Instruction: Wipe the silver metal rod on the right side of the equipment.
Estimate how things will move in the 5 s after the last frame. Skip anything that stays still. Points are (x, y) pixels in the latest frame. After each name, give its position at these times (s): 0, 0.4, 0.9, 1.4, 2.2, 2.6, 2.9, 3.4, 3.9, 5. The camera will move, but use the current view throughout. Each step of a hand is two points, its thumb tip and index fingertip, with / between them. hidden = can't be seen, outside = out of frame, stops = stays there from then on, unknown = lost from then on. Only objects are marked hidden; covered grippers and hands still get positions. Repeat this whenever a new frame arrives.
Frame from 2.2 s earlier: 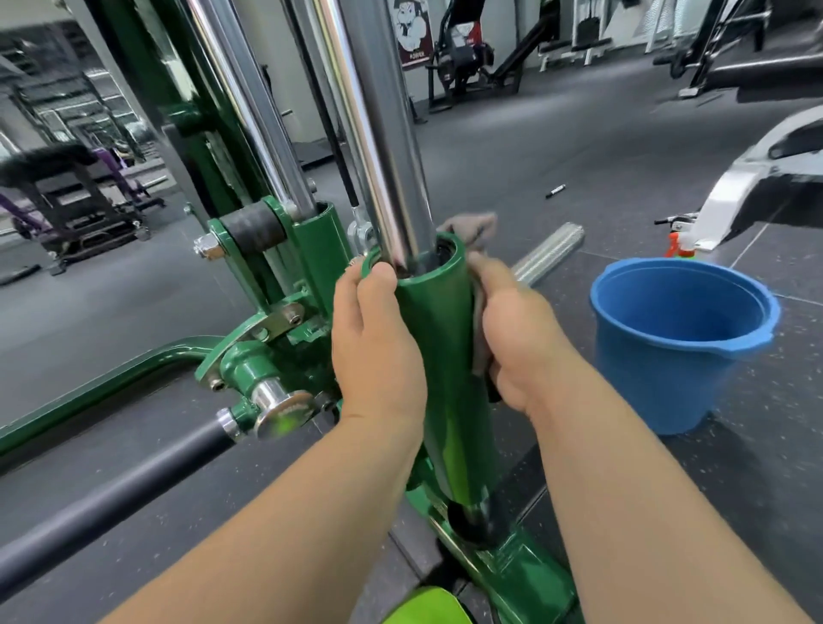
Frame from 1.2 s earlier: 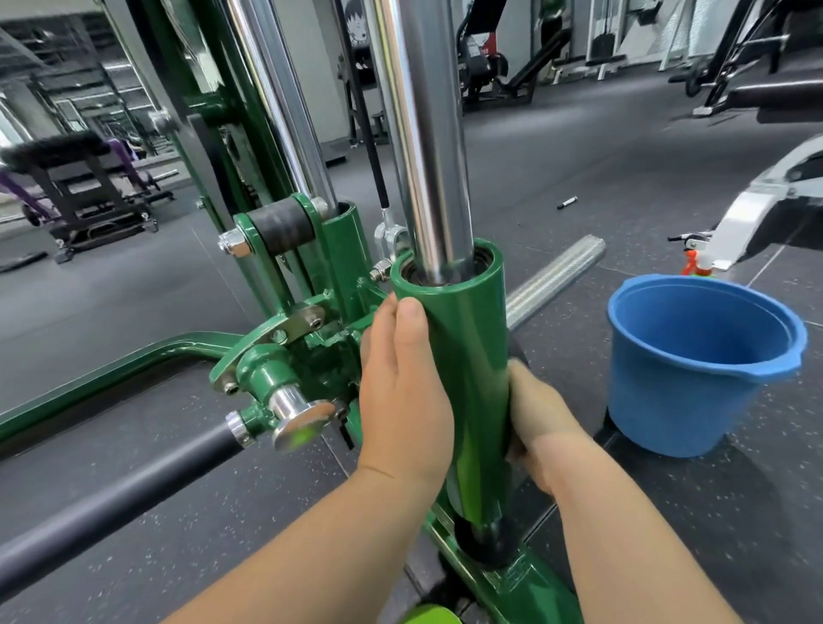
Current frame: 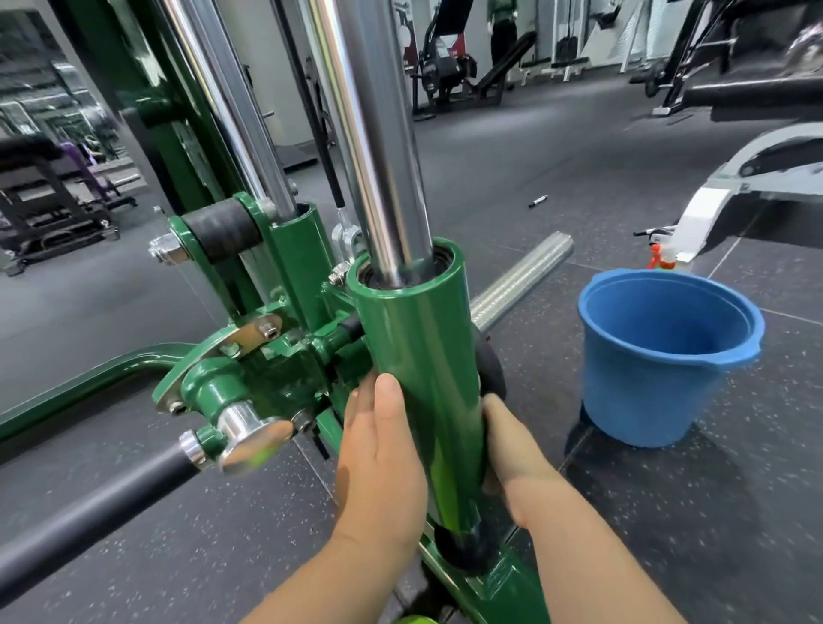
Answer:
grey-brown cleaning cloth: (490, 479) (487, 347) (482, 510) (488, 516) (442, 541) (465, 535) (433, 549) (462, 543) (483, 533) (492, 539)
left hand: (380, 387)/(368, 348) (375, 381)/(387, 373) (414, 493)/(432, 478) (411, 506)/(426, 510) (438, 512)/(448, 492) (474, 528)/(454, 507) (445, 562)/(446, 551) (420, 568)/(434, 522) (429, 546)/(423, 520) (443, 541)/(446, 543)
right hand: (469, 388)/(445, 415) (475, 346)/(439, 360) (478, 504)/(474, 502) (485, 538)/(475, 512) (477, 539)/(479, 513) (493, 559)/(482, 520) (487, 531)/(484, 536) (470, 526)/(478, 524) (497, 524)/(481, 498) (491, 556)/(496, 531)

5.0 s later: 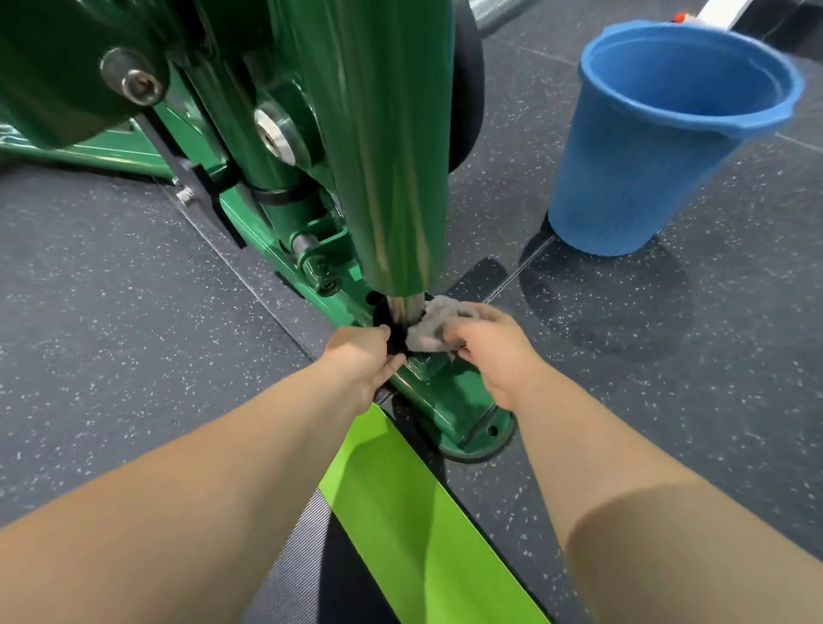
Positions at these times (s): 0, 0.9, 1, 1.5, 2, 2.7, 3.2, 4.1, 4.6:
grey-brown cleaning cloth: (438, 324) (454, 357) (456, 348) (416, 377) (388, 361) (470, 397) (472, 406) (485, 450) (477, 351)
left hand: (383, 331)/(387, 334) (427, 354)/(392, 307) (426, 359)/(377, 307) (394, 392)/(393, 378) (384, 375)/(376, 355) (463, 414)/(450, 381) (409, 434)/(413, 365) (417, 436)/(417, 370) (416, 408)/(408, 358)
right hand: (436, 339)/(444, 319) (467, 372)/(456, 365) (470, 365)/(460, 339) (451, 383)/(440, 370) (454, 433)/(458, 350) (455, 388)/(455, 377) (471, 407)/(469, 381) (501, 430)/(510, 450) (494, 344)/(479, 336)

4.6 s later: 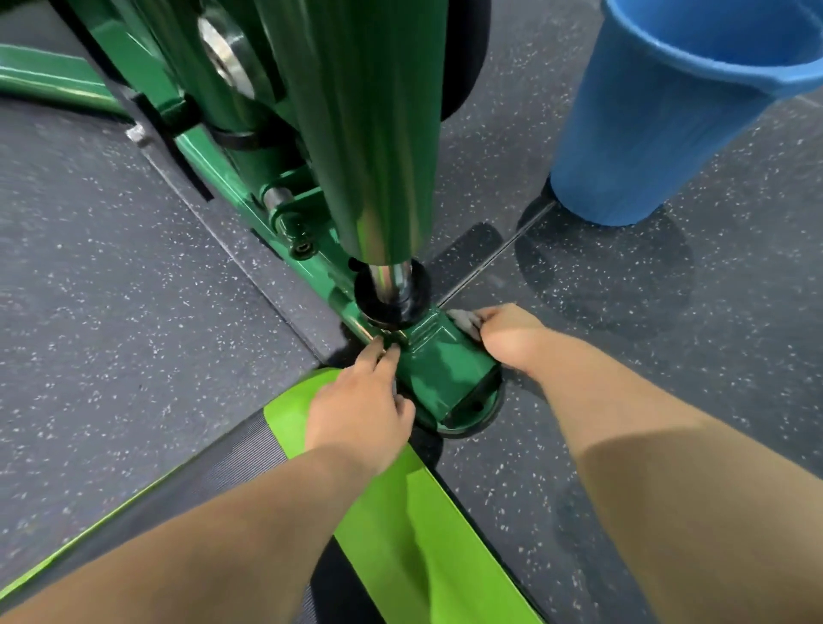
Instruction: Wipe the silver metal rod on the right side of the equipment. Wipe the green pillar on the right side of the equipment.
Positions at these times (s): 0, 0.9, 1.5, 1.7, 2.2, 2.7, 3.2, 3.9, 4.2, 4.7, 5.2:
grey-brown cleaning cloth: (467, 323) (488, 406) (406, 389) (413, 410) (612, 495) hidden hidden hidden hidden hidden hidden
left hand: (400, 382)/(393, 329) (388, 385)/(400, 354) (335, 408)/(357, 392) (347, 405)/(365, 374) (591, 513)/(602, 481) unknown
right hand: (486, 317)/(470, 307) (478, 438)/(476, 442) (423, 436)/(417, 427) (433, 443)/(434, 439) (657, 378)/(572, 392) unknown

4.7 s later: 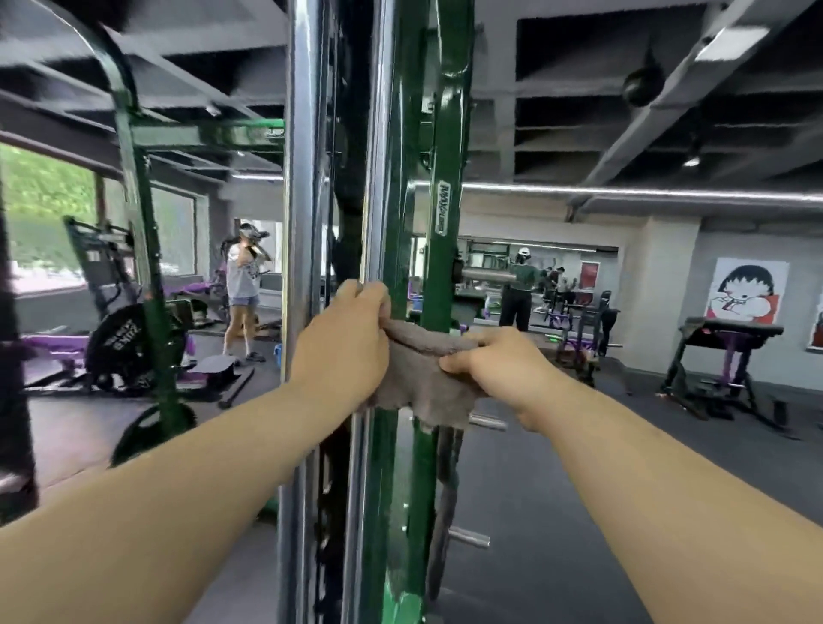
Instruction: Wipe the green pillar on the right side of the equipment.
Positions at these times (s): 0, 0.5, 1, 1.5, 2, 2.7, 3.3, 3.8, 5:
grey-brown cleaning cloth: (424, 373) (400, 282) (382, 237) (389, 158) (373, 178) (380, 114) (366, 144) (368, 199) outside
left hand: (370, 323)/(382, 318) (385, 256)/(372, 245) (390, 233)/(354, 204) (402, 139)/(394, 136) (382, 161)/(374, 137) (391, 93)/(391, 97) (380, 115)/(375, 123) (376, 177)/(367, 168) outside
right hand: (439, 367)/(444, 369) (415, 272)/(419, 276) (405, 222)/(417, 214) (402, 136)/(421, 130) (405, 104)/(427, 89) (407, 107)/(426, 91) (409, 111)/(426, 93) (408, 112)/(425, 95) outside

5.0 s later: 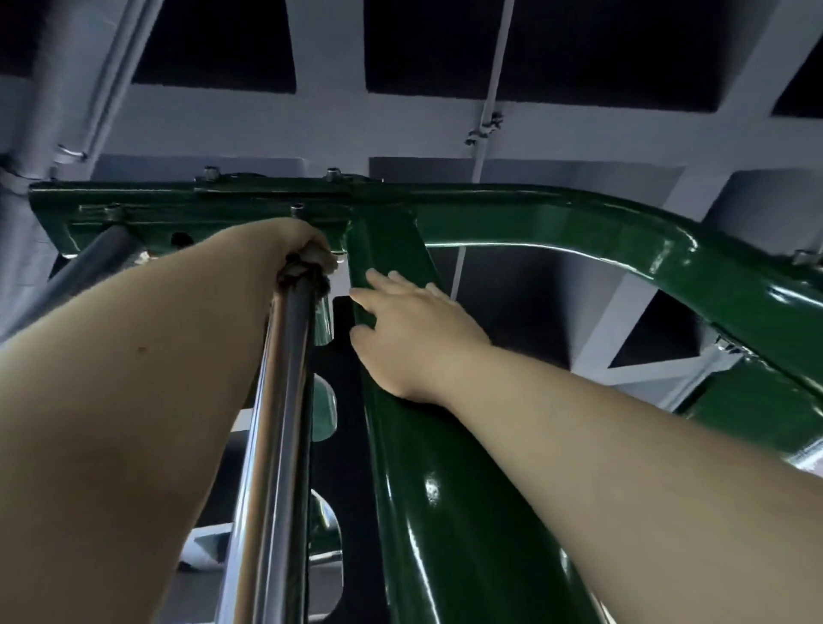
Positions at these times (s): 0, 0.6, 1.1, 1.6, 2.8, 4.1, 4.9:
grey-brown cleaning cloth: (304, 272) (295, 461) (305, 363) (312, 305) hidden hidden hidden
left hand: (328, 268)/(323, 277) (341, 389)/(302, 441) unknown
right hand: (358, 321)/(349, 277) (379, 383)/(396, 321) (350, 302)/(354, 286) (367, 314)/(378, 277) outside unknown

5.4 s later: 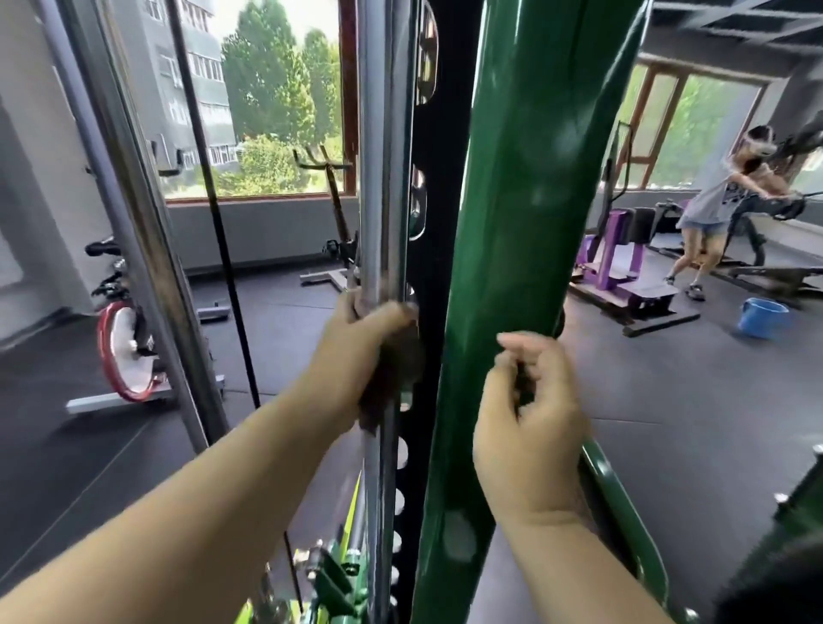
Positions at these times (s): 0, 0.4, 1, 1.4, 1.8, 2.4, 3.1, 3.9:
grey-brown cleaning cloth: (396, 360) (379, 313) (382, 287) (384, 349) (385, 290) (378, 416) (379, 512) (378, 601)
left hand: (413, 319)/(403, 326) (340, 353)/(372, 315) (281, 345)/(313, 327) (190, 357)/(178, 305) (258, 357)/(218, 314) (293, 477)/(291, 491) (297, 529)/(293, 544) (311, 584)/(308, 594)
right hand: (504, 359)/(499, 338) (370, 330)/(399, 292) (341, 290)/(388, 284) (355, 348)/(371, 337) (349, 304)/(368, 285) (347, 426)/(365, 402) (352, 518)/(368, 503) (354, 606)/(366, 585)

